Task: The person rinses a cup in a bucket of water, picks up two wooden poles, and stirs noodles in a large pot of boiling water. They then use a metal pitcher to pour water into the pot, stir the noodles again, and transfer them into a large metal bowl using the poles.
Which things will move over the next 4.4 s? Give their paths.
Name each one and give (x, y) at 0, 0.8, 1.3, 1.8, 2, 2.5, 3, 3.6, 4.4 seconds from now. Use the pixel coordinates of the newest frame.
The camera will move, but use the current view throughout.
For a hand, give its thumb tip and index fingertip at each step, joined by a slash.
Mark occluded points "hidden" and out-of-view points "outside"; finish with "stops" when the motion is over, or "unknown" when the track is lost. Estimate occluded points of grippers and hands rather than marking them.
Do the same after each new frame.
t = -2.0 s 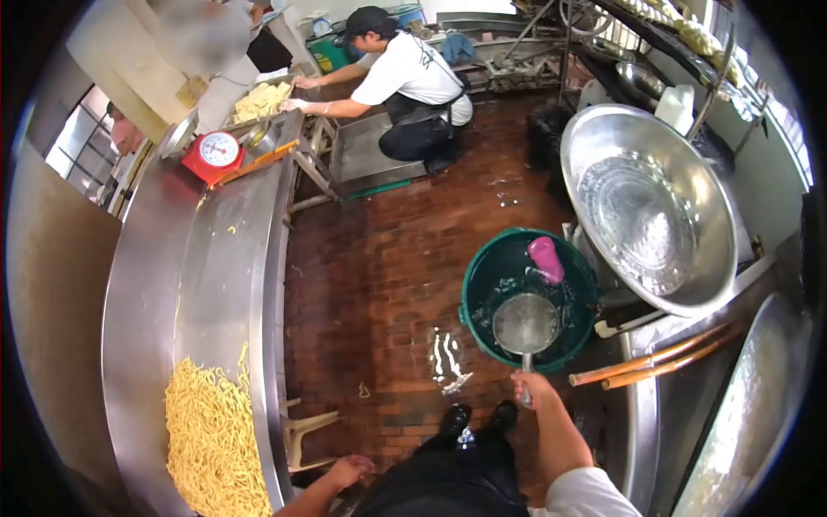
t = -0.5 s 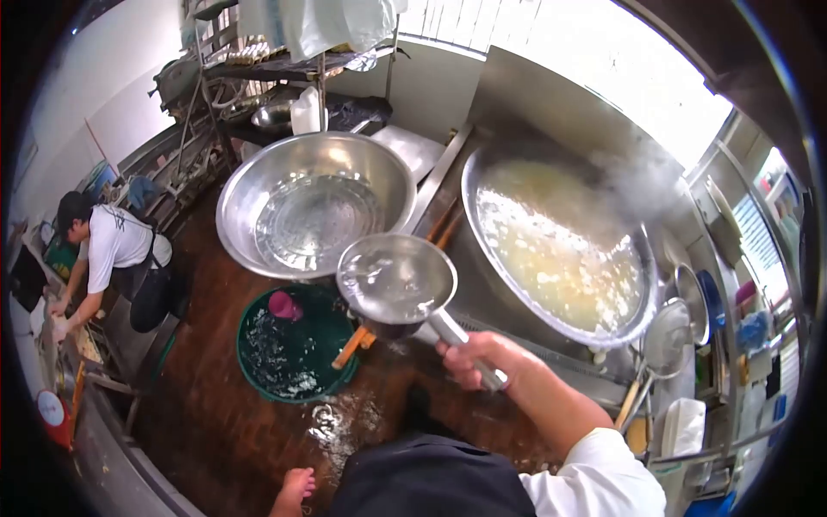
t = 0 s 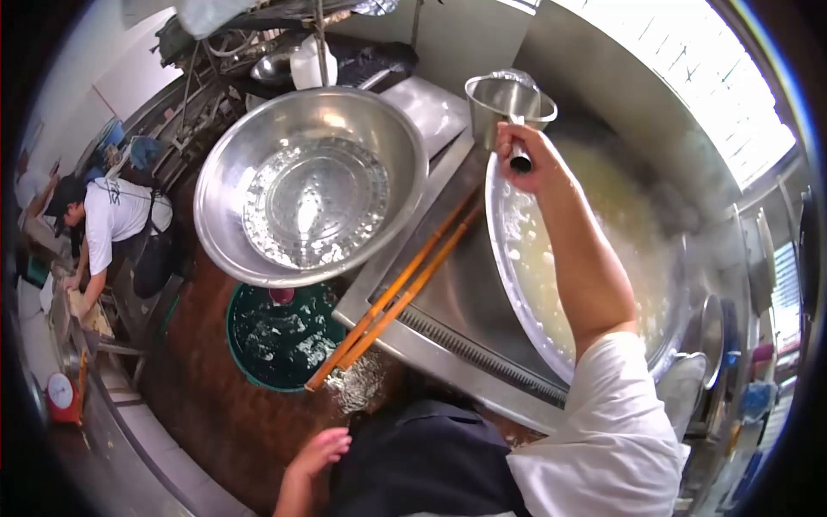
metal pitcher with long handle: (509, 111) (601, 346) (731, 392) (735, 400) (736, 396) (595, 451) (192, 365) (280, 347) (334, 427)
left hand: (340, 435)/(344, 429) (440, 254)/(438, 258) (424, 353)/(424, 355) (468, 436)/(460, 433) (450, 445)/(443, 441) (462, 508)/(476, 481) (246, 413)/(241, 406) (291, 375)/(287, 377) (289, 475)/(295, 466)
right hand: (502, 123)/(511, 134) (591, 401)/(585, 403) (705, 437)/(705, 434) (712, 440)/(719, 430) (709, 448)/(719, 436) outside/(586, 508) (327, 485)/(334, 462) (419, 500)/(434, 492) (410, 479)/(420, 469)

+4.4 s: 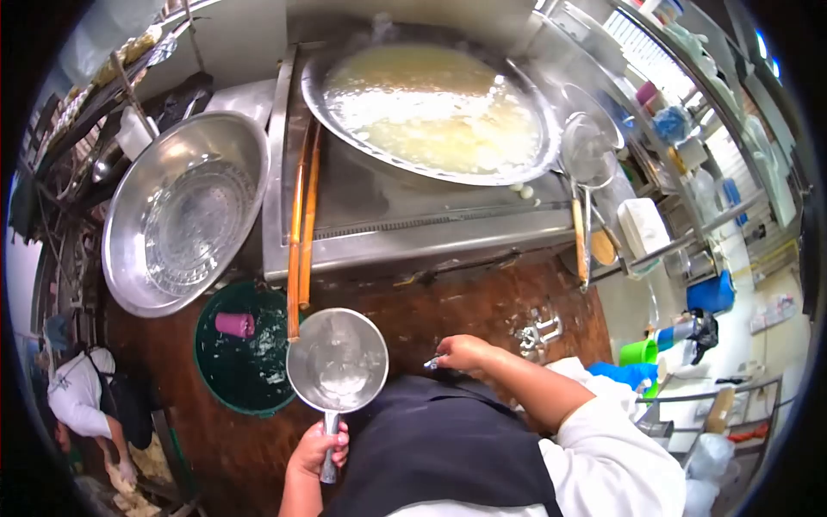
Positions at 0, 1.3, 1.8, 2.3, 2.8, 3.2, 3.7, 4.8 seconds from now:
metal pitcher with long handle: (336, 361) (322, 215) (489, 185) (636, 215) (658, 241) (672, 218) (660, 173) (651, 170)
mesh strainer with wooden handle: (584, 158) (584, 158) (584, 158) (584, 158) (594, 157) (631, 170) stops
left hand: (344, 438)/(342, 427) (344, 311)/(331, 300) (497, 265)/(487, 258) (592, 272)/(571, 264) (590, 254)/(583, 247) (636, 265)/(629, 262) (642, 265)/(637, 262) (633, 255)/(628, 254)
right hand: (439, 361)/(440, 350) (367, 205)/(360, 203) (505, 240)/(486, 251) (634, 252)/(628, 254) (660, 273)/(655, 273) (672, 245)/(669, 248) (656, 190)/(655, 194) (647, 202)/(650, 199)

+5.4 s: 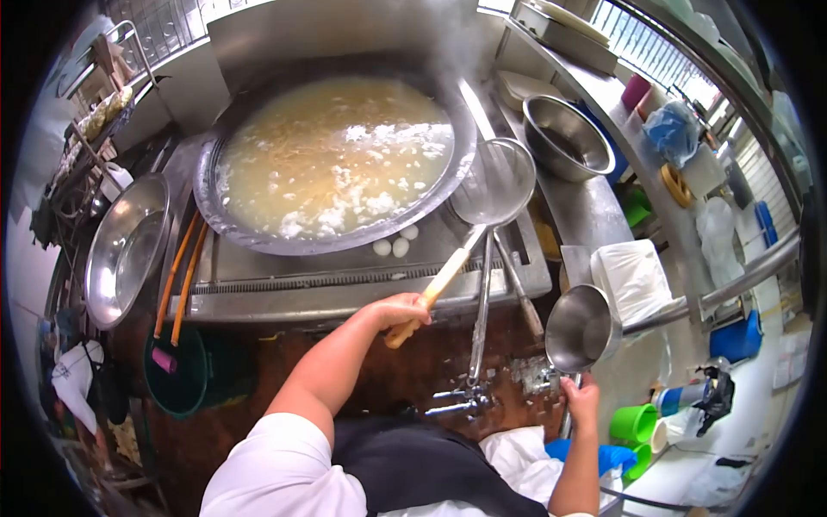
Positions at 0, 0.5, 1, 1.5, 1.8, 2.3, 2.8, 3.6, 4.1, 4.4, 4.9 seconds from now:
metal pitcher with long handle: (581, 328) (581, 334) (510, 298) (135, 395) (181, 360) (161, 380) (91, 338) (150, 143) (158, 164) (152, 182) (148, 228)
left hand: (430, 317)/(424, 312) (401, 309)/(383, 309) (297, 400)/(297, 388) (195, 447)/(197, 447) (207, 483)/(212, 485) (207, 483)/(210, 483) (107, 361)/(115, 357) (145, 305)/(156, 303) (177, 212)/(192, 213) (186, 233)/(189, 237) (161, 269)/(164, 261)
right hand: (565, 377)/(568, 374) (561, 385)/(567, 378) (497, 408)/(512, 379) (155, 422)/(163, 420) (195, 389)/(200, 380) (177, 408)/(182, 405) (108, 376)/(115, 372) (147, 138)/(150, 139) (171, 186)/(181, 182) (165, 212)/(174, 211) (167, 277)/(170, 277)

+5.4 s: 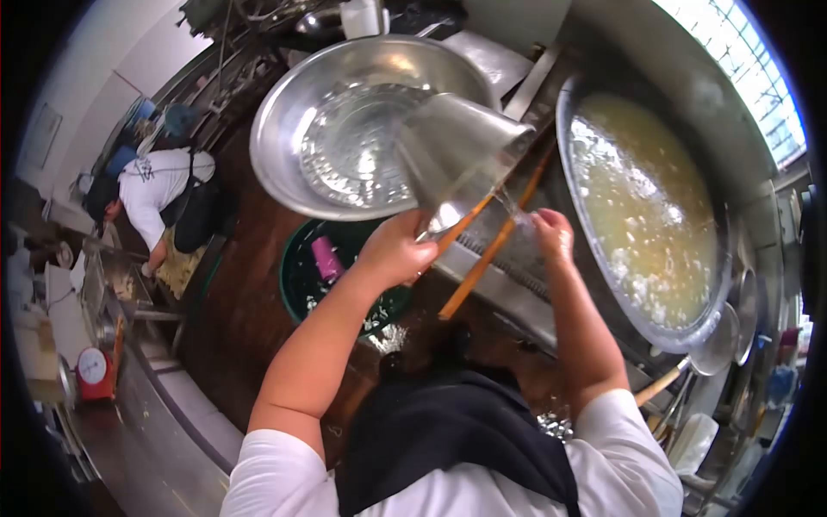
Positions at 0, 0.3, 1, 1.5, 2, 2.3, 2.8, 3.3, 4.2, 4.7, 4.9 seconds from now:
metal pitcher with long handle: (459, 155) (298, 277) (360, 297) (356, 340) (577, 416) (717, 427) hidden hidden hidden hidden hidden
long wooden pole: (468, 220) (468, 220) (468, 220) (468, 220) (468, 220) (468, 220) (468, 220) (468, 220) (487, 202) (499, 239) (505, 243)
long wooden pole: (491, 252) (491, 252) (491, 252) (491, 252) (491, 252) (491, 252) (491, 252) (491, 252) (491, 252) (521, 243) (519, 259)
left hand: (428, 243)/(425, 226) (302, 339)/(302, 332) (373, 324)/(368, 328) (383, 386)/(381, 385) (577, 468)/(579, 450) (645, 507)/(659, 484) (640, 474)/(645, 458) (643, 477)/(645, 460) (453, 271)/(439, 250) (464, 302)/(466, 297) (469, 301)/(471, 301)
right hand: (533, 215)/(537, 211) (550, 308)/(549, 306) (500, 458)/(501, 461) (484, 442)/(482, 429) (559, 511)/(556, 481) (667, 512)/(669, 494) unknown

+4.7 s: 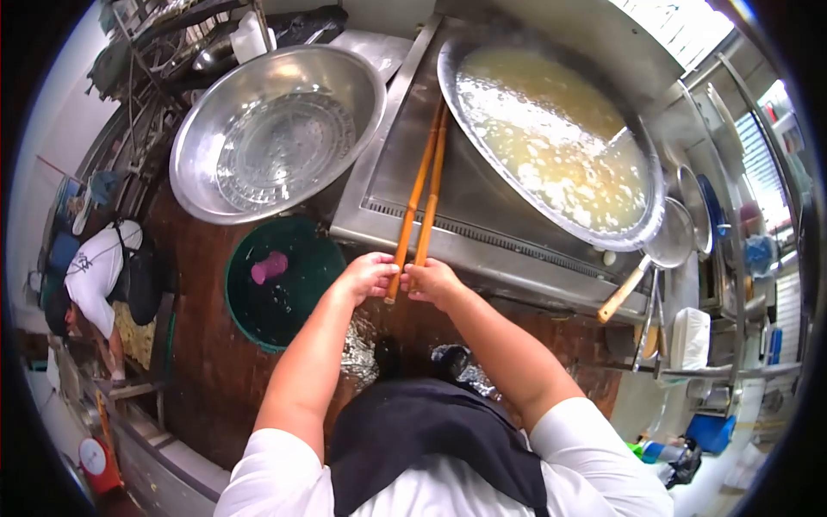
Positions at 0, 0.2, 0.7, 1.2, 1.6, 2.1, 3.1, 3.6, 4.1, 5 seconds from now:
long wooden pole: (415, 200) (421, 202) (405, 203) (402, 85) (456, 123) (430, 58) (485, 121) (453, 64) (518, 116) (416, 87)
long wooden pole: (433, 194) (435, 208) (472, 206) (642, 206) (632, 209) (596, 146) (643, 193) (629, 185) (719, 229) (598, 172)
left hand: (395, 263)/(397, 259) (400, 261)/(404, 262) (397, 287)/(394, 301) (353, 215)/(356, 207) (381, 195)/(386, 191) (405, 76)/(399, 79) (533, 118)/(527, 117) (480, 48)/(471, 50) (568, 126)/(563, 123) (446, 81)/(435, 83)
right hand: (405, 264)/(405, 266) (409, 283)/(408, 288) (495, 291)/(490, 304) (723, 331)/(725, 302) (662, 226)/(651, 220) (603, 146)/(598, 145) (651, 202)/(648, 196) (634, 184)/(631, 179) (755, 274)/(752, 260) (605, 168)/(601, 163)

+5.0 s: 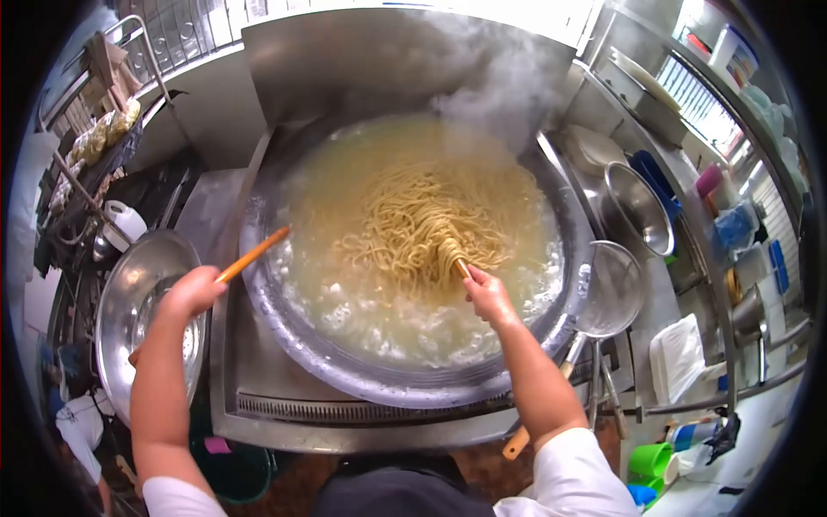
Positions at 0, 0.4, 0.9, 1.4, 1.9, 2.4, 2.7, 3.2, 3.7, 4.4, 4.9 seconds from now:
long wooden pole: (222, 278) (337, 212) (349, 264) (287, 333) (339, 380) (200, 321) (259, 256) (328, 324) (268, 387) (245, 344) (234, 421)
long wooden pole: (470, 277) (621, 294) (524, 239) (581, 288) (466, 280) (473, 245) (584, 239) (519, 251) (510, 287) (515, 289) (398, 499)
left hand: (223, 286)/(219, 287) (363, 209)/(360, 210) (383, 258)/(380, 252) (307, 339)/(306, 331) (350, 382)/(347, 378) (159, 362)/(163, 357) (251, 275)/(249, 272) (354, 318)/(352, 313) (264, 401)/(261, 393) (206, 452)/(208, 433) (241, 476)/(235, 454)
right hand: (471, 278)/(470, 264) (728, 351)/(722, 340) (537, 238)/(535, 247) (655, 319)/(648, 293) (462, 282)/(461, 272) (474, 249)/(474, 241) (675, 272)/(666, 262) (528, 249)/(534, 261) (566, 307)/(556, 289) (558, 335)/(560, 311) outside

